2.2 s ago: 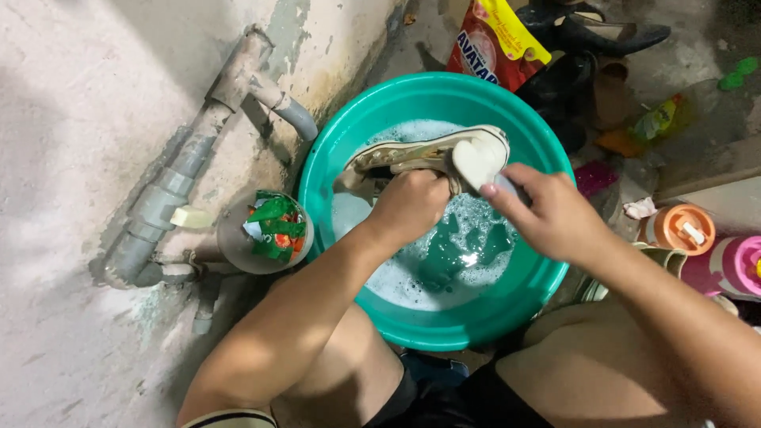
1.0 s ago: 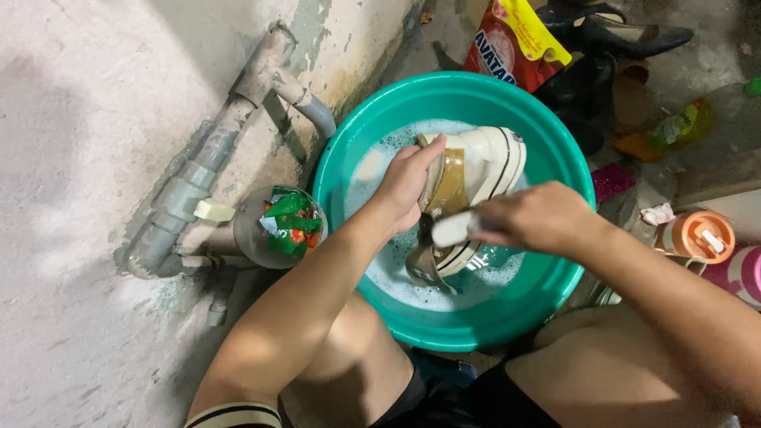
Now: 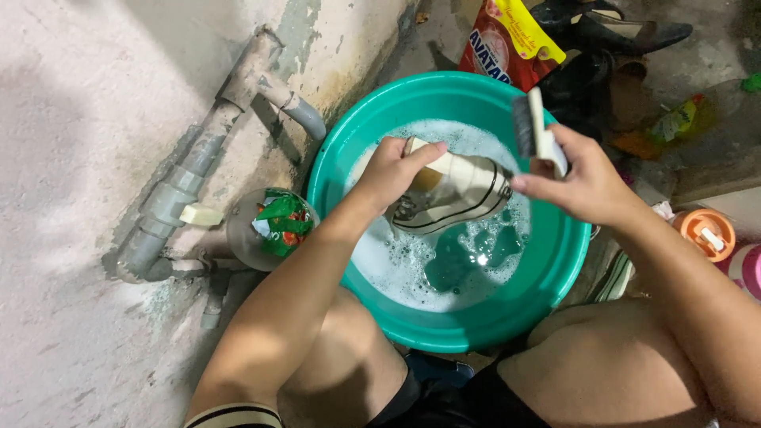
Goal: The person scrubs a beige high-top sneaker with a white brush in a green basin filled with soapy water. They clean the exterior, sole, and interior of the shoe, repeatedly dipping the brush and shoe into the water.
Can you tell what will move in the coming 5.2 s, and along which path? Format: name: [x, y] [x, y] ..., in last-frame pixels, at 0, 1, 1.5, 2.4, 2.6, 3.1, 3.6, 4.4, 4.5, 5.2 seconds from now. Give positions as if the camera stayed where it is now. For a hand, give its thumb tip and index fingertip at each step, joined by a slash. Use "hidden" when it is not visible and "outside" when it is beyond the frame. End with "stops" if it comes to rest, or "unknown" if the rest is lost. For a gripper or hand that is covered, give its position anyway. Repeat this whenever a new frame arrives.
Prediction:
beige high-top sneaker: [449, 190] [492, 146] [537, 121] [504, 125] [501, 125] [470, 150] [448, 158] [394, 108] [393, 106] [376, 104]
white scrub brush with grey handle: [539, 137] [584, 97] [613, 71] [575, 85] [572, 85] [530, 107] [506, 113] [457, 207] [449, 213] [428, 215]
left hand: [444, 146]/[410, 169] [478, 259]/[440, 240] [473, 183]/[482, 159] [464, 156]/[447, 158] [456, 153]/[451, 140] [445, 131]/[480, 158] [454, 142]/[456, 151] [411, 126]/[402, 129] [409, 123]/[401, 128] [393, 113]/[386, 123]
right hand: [515, 186]/[536, 167] [516, 113]/[476, 139] [565, 89]/[554, 107] [515, 108]/[536, 107] [509, 113]/[534, 108] [480, 160]/[508, 131] [483, 155]/[493, 133] [469, 217]/[476, 209] [457, 217]/[465, 213] [399, 216]/[403, 220]

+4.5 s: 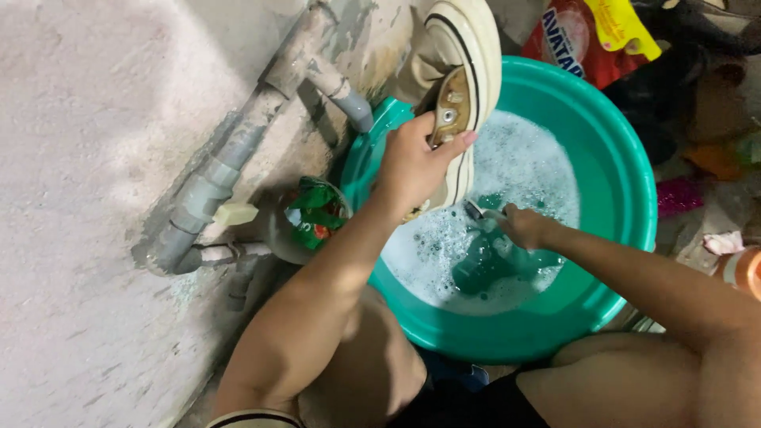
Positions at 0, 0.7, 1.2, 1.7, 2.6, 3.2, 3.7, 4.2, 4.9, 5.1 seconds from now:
beige high-top sneaker: [454, 105] [434, 99] [420, 114] [451, 148] [461, 175] [467, 180] [465, 198] [457, 175] [461, 164] [463, 171]
white scrub brush with grey handle: [487, 215] [464, 215] [447, 215] [570, 127] [483, 198] [517, 160] [526, 170] [474, 242] [473, 266] [514, 174]
left hand: [471, 128]/[459, 130] [453, 113]/[441, 121] [441, 107]/[435, 109] [424, 90]/[454, 99] [456, 104]/[472, 131] [465, 113]/[478, 159] [465, 119]/[479, 152] [454, 108]/[467, 148] [457, 106]/[473, 130] [461, 107]/[479, 143]
right hand: [497, 222]/[505, 216] [432, 210]/[435, 213] [440, 214]/[443, 206] [600, 140]/[591, 149] [515, 223]/[512, 186] [534, 201]/[535, 163] [548, 211]/[547, 166] [508, 255]/[493, 222] [504, 267]/[484, 235] [529, 219]/[528, 180]

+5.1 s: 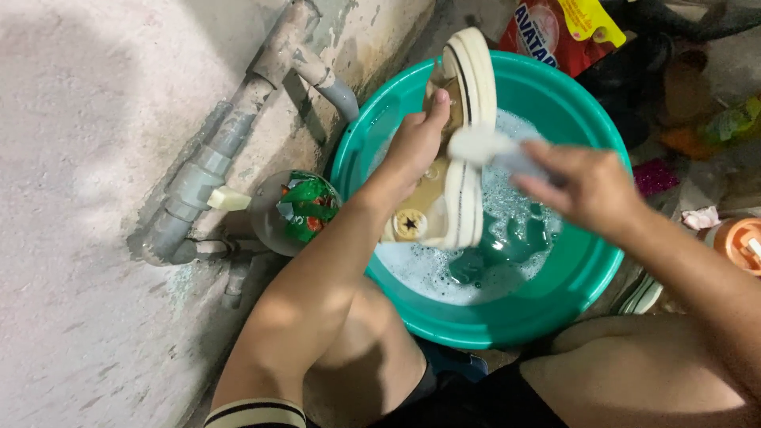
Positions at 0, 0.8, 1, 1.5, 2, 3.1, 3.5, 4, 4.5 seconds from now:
beige high-top sneaker: [449, 155] [458, 158] [462, 163] [467, 160] [454, 157] [454, 167] [451, 170] [438, 148] [419, 146]
white scrub brush with grey handle: [497, 153] [537, 117] [508, 143] [474, 202] [502, 147] [485, 200] [467, 221] [476, 227] [490, 229]
left hand: [443, 92]/[462, 128] [424, 88]/[492, 140] [415, 90]/[489, 143] [413, 77]/[487, 140] [461, 101]/[481, 119] [451, 95]/[454, 111] [444, 99]/[452, 117] [432, 83]/[437, 99] [389, 71]/[399, 87]
right hand: [514, 194]/[510, 158] [542, 159]/[550, 121] [527, 177]/[527, 140] [504, 212]/[494, 186] [525, 186]/[520, 153] [506, 216]/[502, 190] [492, 235]/[481, 211] [501, 238]/[487, 220] [512, 243]/[504, 215]

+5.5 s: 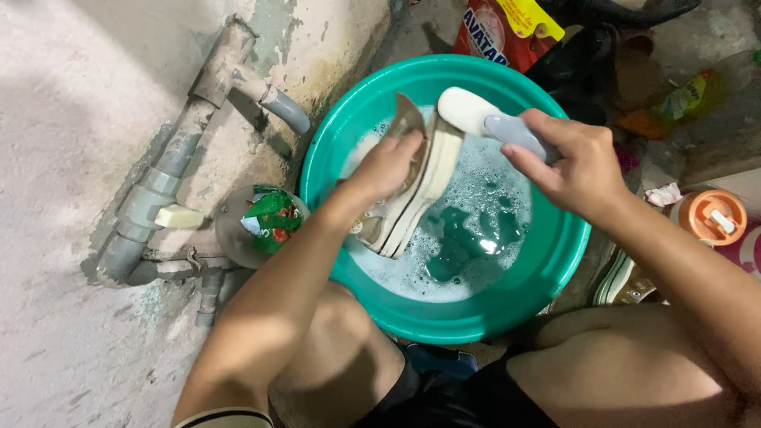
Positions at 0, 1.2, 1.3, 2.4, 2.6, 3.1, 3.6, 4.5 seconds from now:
beige high-top sneaker: [414, 181] [390, 170] [392, 171] [442, 164] [440, 149] [441, 121] [407, 95] [423, 97]
white scrub brush with grey handle: [490, 122] [422, 211] [439, 167] [473, 78] [490, 75] [499, 77] [468, 132] [521, 80]
left hand: [432, 133]/[436, 151] [379, 90]/[392, 106] [394, 95]/[404, 114] [437, 153]/[429, 139] [426, 151]/[420, 111] [438, 164]/[435, 118] [414, 135]/[404, 114] [415, 149]/[395, 114]
right hand: [501, 164]/[507, 130] [454, 214]/[445, 193] [463, 198]/[463, 173] [472, 143]/[451, 139] [457, 152]/[470, 133] [472, 151]/[513, 123] [476, 152]/[490, 163] [514, 98]/[520, 127]

